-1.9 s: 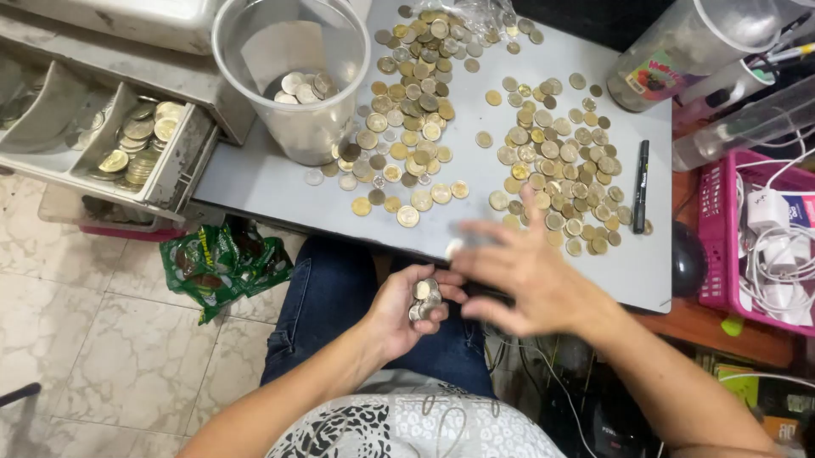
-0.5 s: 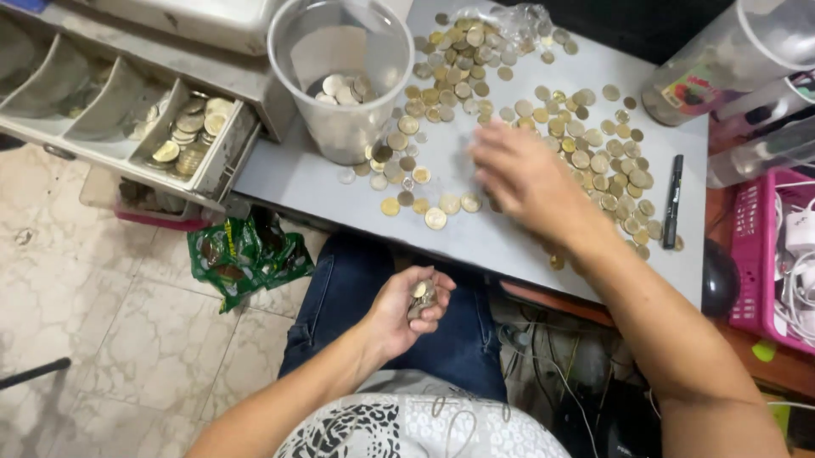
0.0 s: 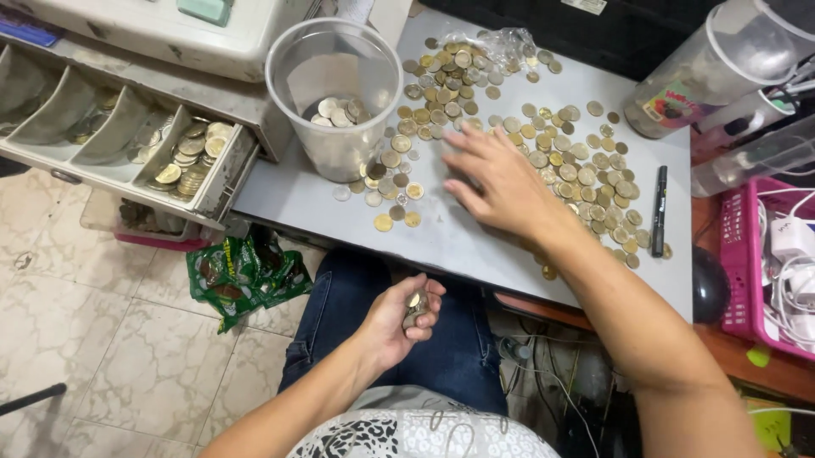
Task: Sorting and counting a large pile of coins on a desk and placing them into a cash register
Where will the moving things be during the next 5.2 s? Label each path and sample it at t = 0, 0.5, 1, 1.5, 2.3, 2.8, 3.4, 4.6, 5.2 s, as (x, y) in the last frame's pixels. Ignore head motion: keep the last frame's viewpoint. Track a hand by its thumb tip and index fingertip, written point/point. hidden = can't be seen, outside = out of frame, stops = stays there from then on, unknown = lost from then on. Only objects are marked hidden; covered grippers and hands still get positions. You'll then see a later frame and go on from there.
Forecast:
handful of silver coins: (415, 308) (407, 299) (404, 311) (409, 310) (412, 304) (407, 310) (411, 303) (397, 307) (409, 309)
left hand: (424, 278)/(440, 289) (415, 269)/(425, 282) (414, 276)/(422, 293) (418, 277)/(430, 290) (420, 275)/(435, 287) (415, 276)/(429, 290) (417, 275)/(435, 283) (406, 277)/(418, 289) (415, 283)/(422, 291)
right hand: (441, 187)/(438, 162) (445, 256)/(434, 237) (468, 171)/(465, 126) (458, 171)/(458, 134) (438, 238)/(428, 222) (454, 163)/(460, 144) (434, 269)/(430, 247) (452, 164)/(448, 136) (436, 320)/(400, 296)

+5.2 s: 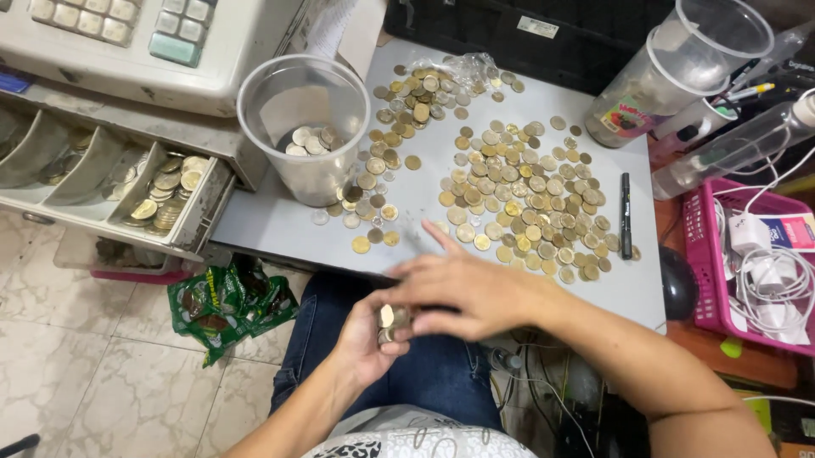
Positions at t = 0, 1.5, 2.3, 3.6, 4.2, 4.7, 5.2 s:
pile of mixed gold and silver coins: (402, 117) (402, 117) (402, 117) (402, 117) (402, 117) (397, 117) (386, 135)
left hand: (397, 296)/(404, 303) (396, 287)/(413, 296) (393, 289)/(411, 298) (398, 291)/(417, 299) (399, 292)/(426, 299) (385, 294)/(407, 299) (393, 291)/(415, 298)
right hand: (413, 327)/(378, 307) (403, 246)/(395, 192) (416, 193)/(426, 139) (396, 225)/(393, 154) (424, 312)/(397, 258) (416, 115)/(433, 74) (430, 226)/(422, 162)

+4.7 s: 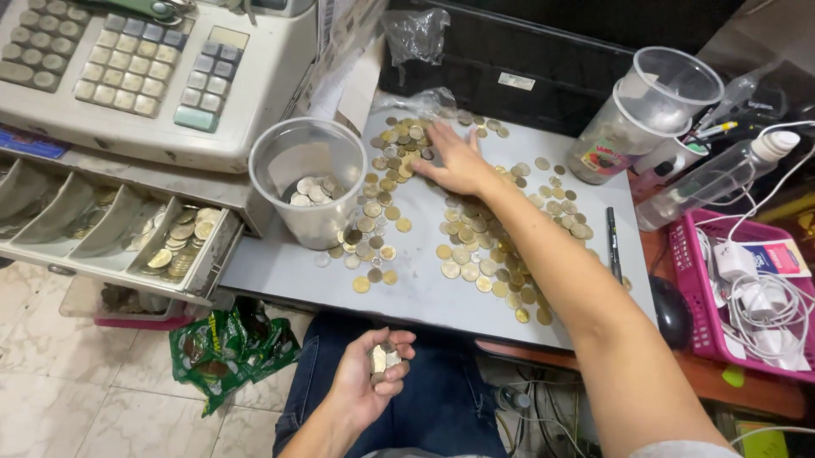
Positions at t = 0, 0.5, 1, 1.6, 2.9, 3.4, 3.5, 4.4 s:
pile of mixed gold and silver coins: (395, 165) (385, 184) stops
right hand: (412, 162)/(426, 125) (428, 266)/(419, 206) (405, 310)/(395, 258) (417, 372)/(400, 330) (418, 300)/(400, 272) (413, 304)/(402, 275) (418, 345)/(402, 322) (413, 381)/(398, 351)

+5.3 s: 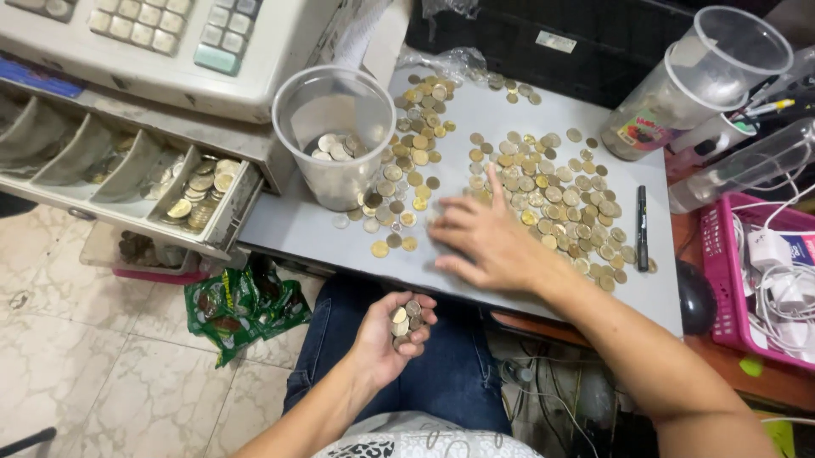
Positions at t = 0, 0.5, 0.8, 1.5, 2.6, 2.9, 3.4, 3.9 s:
pile of mixed gold and silver coins: (411, 142) (411, 142) (412, 150) (415, 159) stops
right hand: (433, 264)/(427, 236) (433, 168)/(425, 141) (420, 116)/(422, 89) (444, 214)/(431, 203) (439, 277)/(440, 236) (422, 287)/(423, 238) (426, 294)/(419, 248) (439, 199)/(436, 176)

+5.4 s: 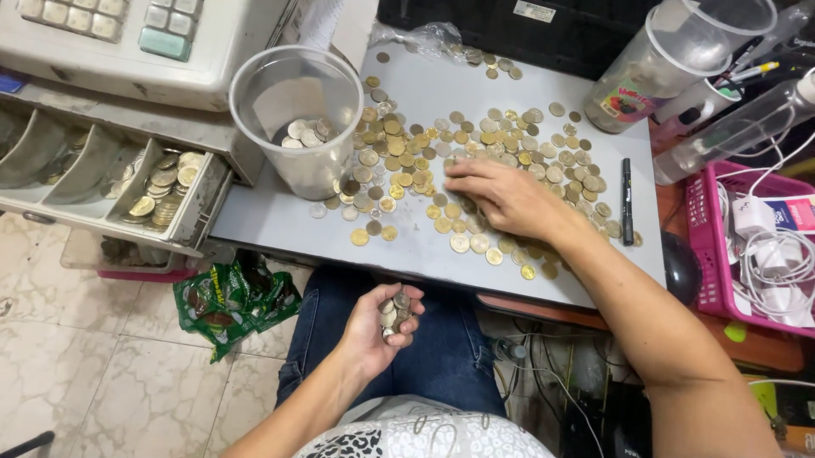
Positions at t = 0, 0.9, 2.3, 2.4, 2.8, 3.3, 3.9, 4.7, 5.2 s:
right hand: (474, 194)/(442, 184) (438, 204)/(430, 178) (412, 140)/(390, 128) (412, 128)/(375, 108) (437, 120)/(416, 123) (422, 131)/(398, 116) (450, 171)/(424, 167) (430, 198)/(408, 195) (420, 253)/(399, 226)

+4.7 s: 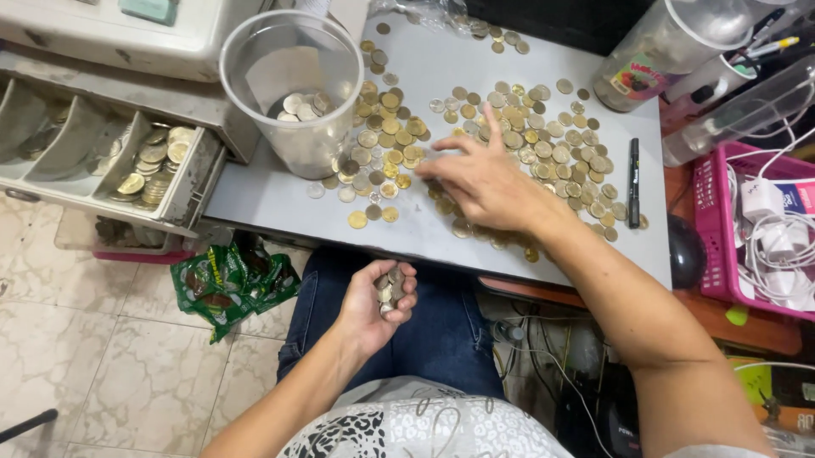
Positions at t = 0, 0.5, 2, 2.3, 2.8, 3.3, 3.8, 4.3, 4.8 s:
right hand: (434, 181)/(412, 178) (425, 239)/(403, 211) (429, 163)/(433, 97) (430, 183)/(426, 123) (423, 270)/(401, 226) (469, 173)/(466, 126) (447, 128)/(455, 60) (460, 206)/(460, 113) (440, 168)/(438, 119)

